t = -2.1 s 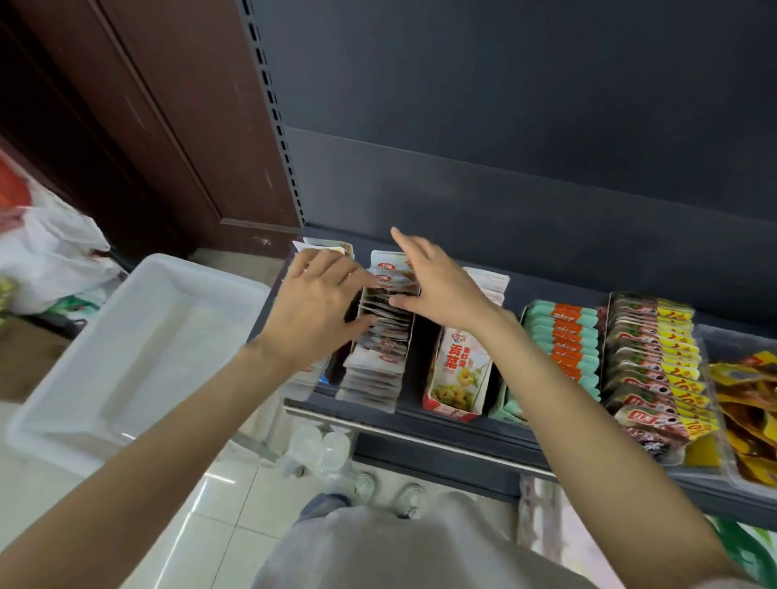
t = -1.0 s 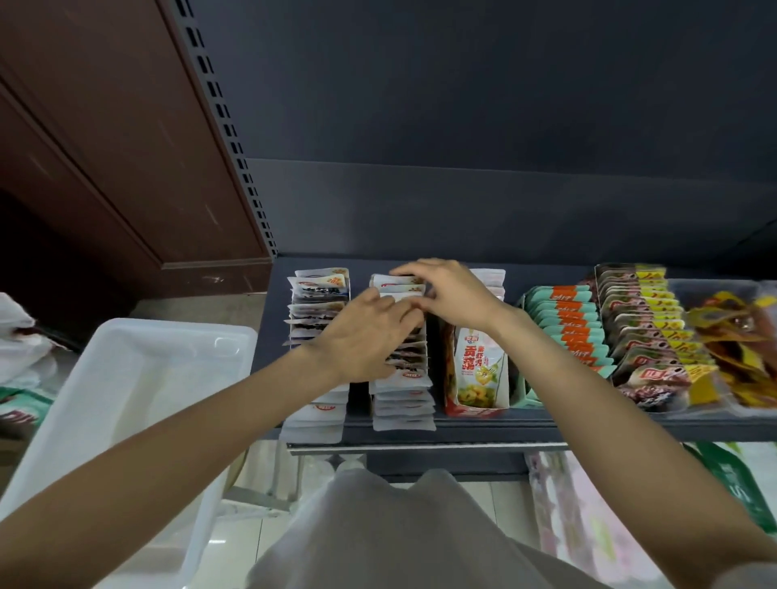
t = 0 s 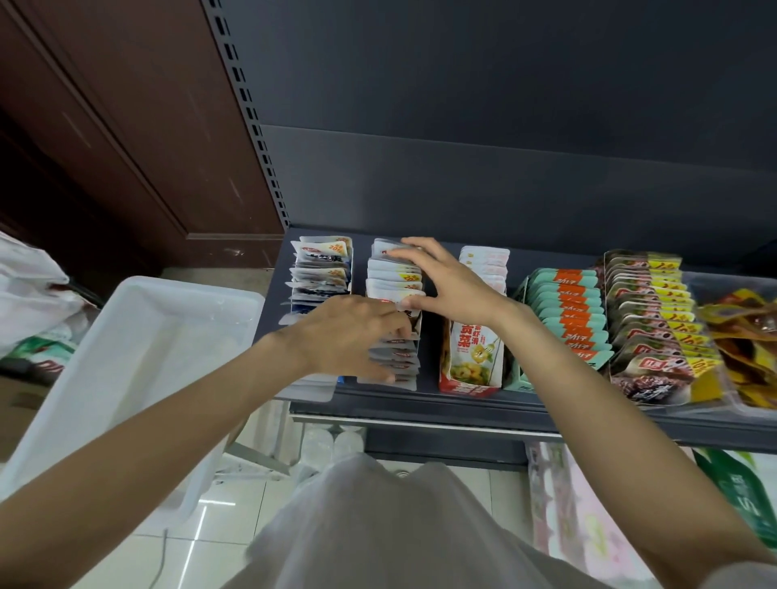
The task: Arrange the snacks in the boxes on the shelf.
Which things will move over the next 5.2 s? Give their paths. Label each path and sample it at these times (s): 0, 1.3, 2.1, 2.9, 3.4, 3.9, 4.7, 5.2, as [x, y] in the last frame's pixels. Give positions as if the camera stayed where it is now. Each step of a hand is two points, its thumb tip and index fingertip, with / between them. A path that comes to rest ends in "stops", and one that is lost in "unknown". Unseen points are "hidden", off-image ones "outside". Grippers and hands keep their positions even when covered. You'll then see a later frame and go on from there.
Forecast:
box of white and gold snack packets: [393, 311] [395, 310] [397, 302] [405, 300] stops
left hand: [399, 368]/[411, 329] [392, 303]/[398, 294] [406, 328]/[384, 294] [408, 308]/[378, 274] [408, 309]/[367, 272] [405, 306]/[374, 273] [405, 265]/[381, 235] [397, 261]/[378, 234]
right hand: [399, 298]/[388, 249] [402, 409]/[395, 338] [402, 325]/[417, 294] [421, 304]/[427, 274] [429, 276]/[426, 254] [405, 272]/[405, 258] [406, 256]/[395, 230] [418, 247]/[425, 234]

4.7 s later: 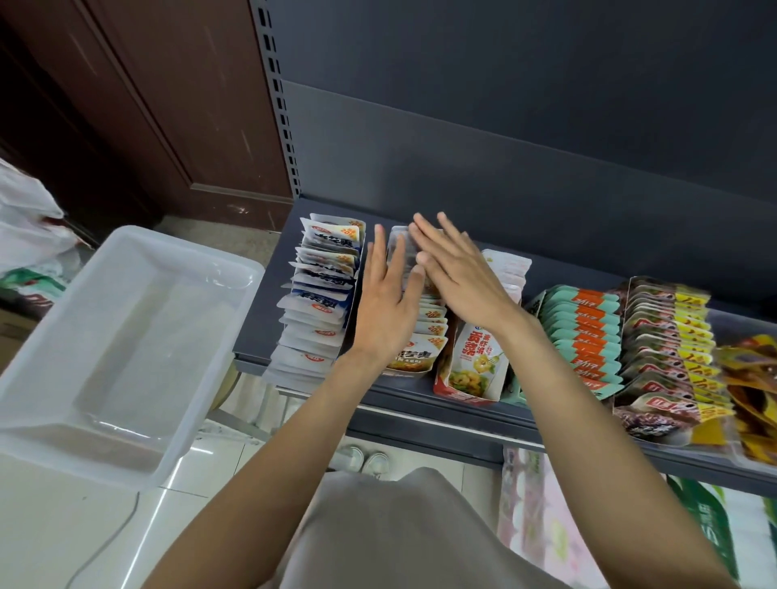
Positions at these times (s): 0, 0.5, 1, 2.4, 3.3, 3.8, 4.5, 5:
left hand: [420, 263]/[398, 225] [411, 256]/[395, 223] [436, 319]/[402, 253] [411, 271]/[395, 235] [326, 326]/[331, 302] [283, 309]/[276, 265] [295, 263]/[303, 236] [315, 234]/[306, 235]
right hand: [422, 252]/[414, 221] [437, 245]/[445, 230] [430, 249]/[424, 223] [437, 258]/[449, 236] [437, 291]/[421, 271] [318, 278]/[333, 194] [344, 242]/[347, 204] [326, 257]/[330, 213]

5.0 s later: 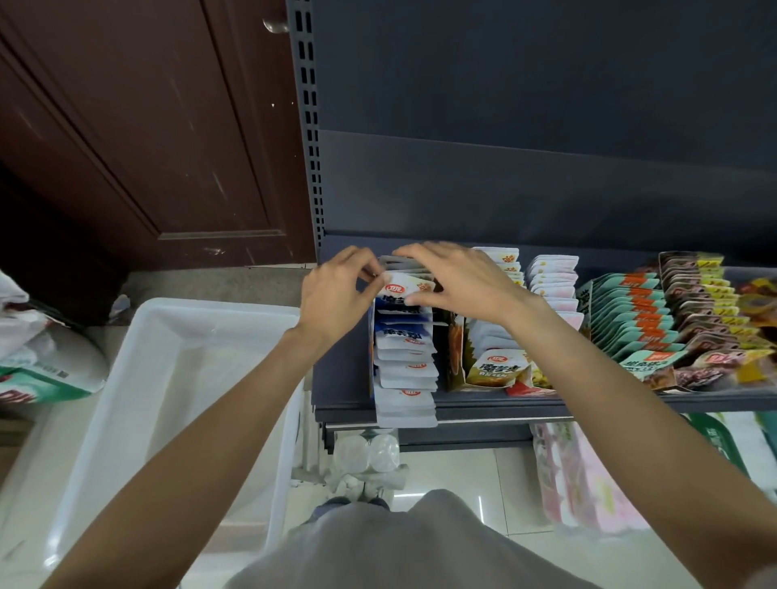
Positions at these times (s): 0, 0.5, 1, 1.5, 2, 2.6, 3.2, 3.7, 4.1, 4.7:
box of white and blue snack packets: [404, 330] [403, 331] [405, 334] [402, 336] [403, 333] [404, 333] [405, 330] [403, 322] [401, 309] [397, 315]
left hand: [389, 273]/[379, 276] [391, 313]/[389, 303] [406, 325]/[393, 300] [388, 276]/[382, 270] [398, 363]/[403, 320] [380, 351]/[389, 342] [397, 292]/[383, 285] [395, 295]/[381, 285] [388, 291]/[389, 287] [370, 319]/[375, 289]
right hand: [405, 293]/[396, 250] [409, 278]/[389, 245] [413, 284]/[409, 264] [416, 297]/[404, 268] [415, 299]/[405, 266] [416, 299]/[406, 269] [453, 349]/[444, 281] [419, 396]/[415, 378] [415, 329]/[416, 320] [414, 332]/[411, 320]

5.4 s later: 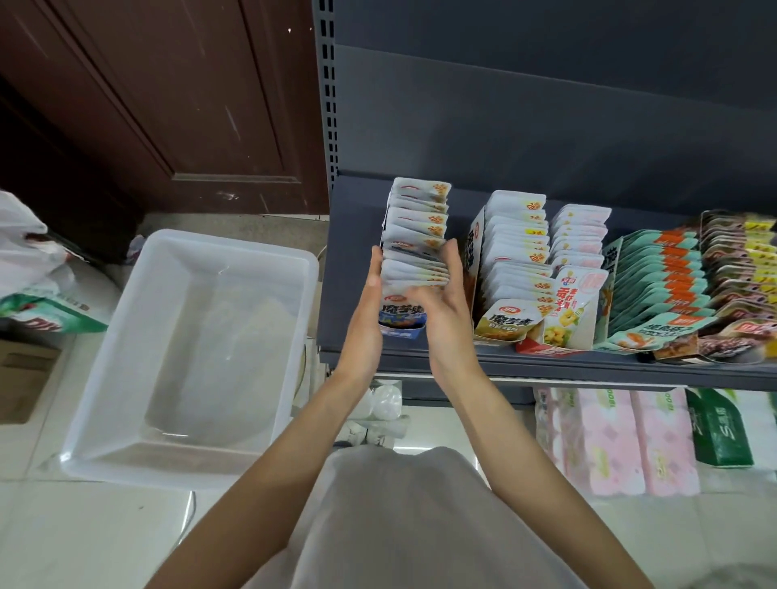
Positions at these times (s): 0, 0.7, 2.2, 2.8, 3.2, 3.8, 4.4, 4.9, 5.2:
left hand: [380, 277]/[385, 252] [394, 258]/[383, 223] [399, 250]/[383, 217] [451, 294]/[380, 221] [393, 261]/[381, 224] [380, 262]/[386, 257] [367, 243]/[366, 220] [401, 239]/[382, 208] [388, 196]/[379, 183]
right hand: [403, 286]/[441, 239] [424, 265]/[443, 223] [399, 232]/[394, 198] [404, 223]/[395, 206] [462, 241]/[459, 211] [436, 273]/[437, 244] [450, 264]/[467, 237] [438, 239]/[458, 218] [444, 209]/[451, 199]

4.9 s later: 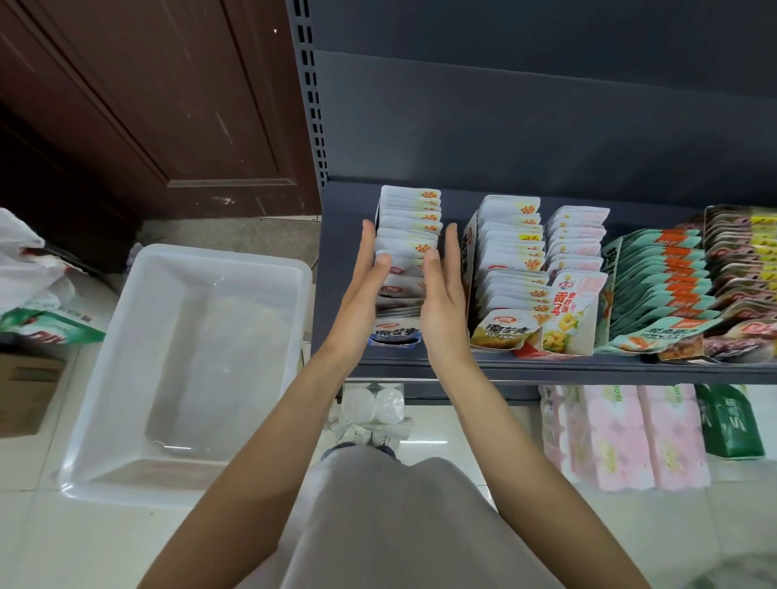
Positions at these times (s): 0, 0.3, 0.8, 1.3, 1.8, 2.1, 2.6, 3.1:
box of white and blue snack packets: [404, 266] [401, 265] [404, 266] [405, 266] [417, 279] [417, 281] [427, 278] [434, 284]
left hand: [389, 253]/[369, 219] [375, 206]/[367, 192] [371, 297]/[341, 241] [400, 278]/[376, 234] [413, 263]/[391, 227] [400, 228]/[384, 202] [422, 211]/[402, 189] [411, 204]/[398, 171]
right hand: [428, 250]/[449, 225] [434, 216]/[442, 205] [416, 320]/[450, 271] [398, 283]/[434, 224] [417, 276]/[446, 233] [420, 239]/[456, 202] [435, 226]/[458, 192] [456, 220]/[477, 169]

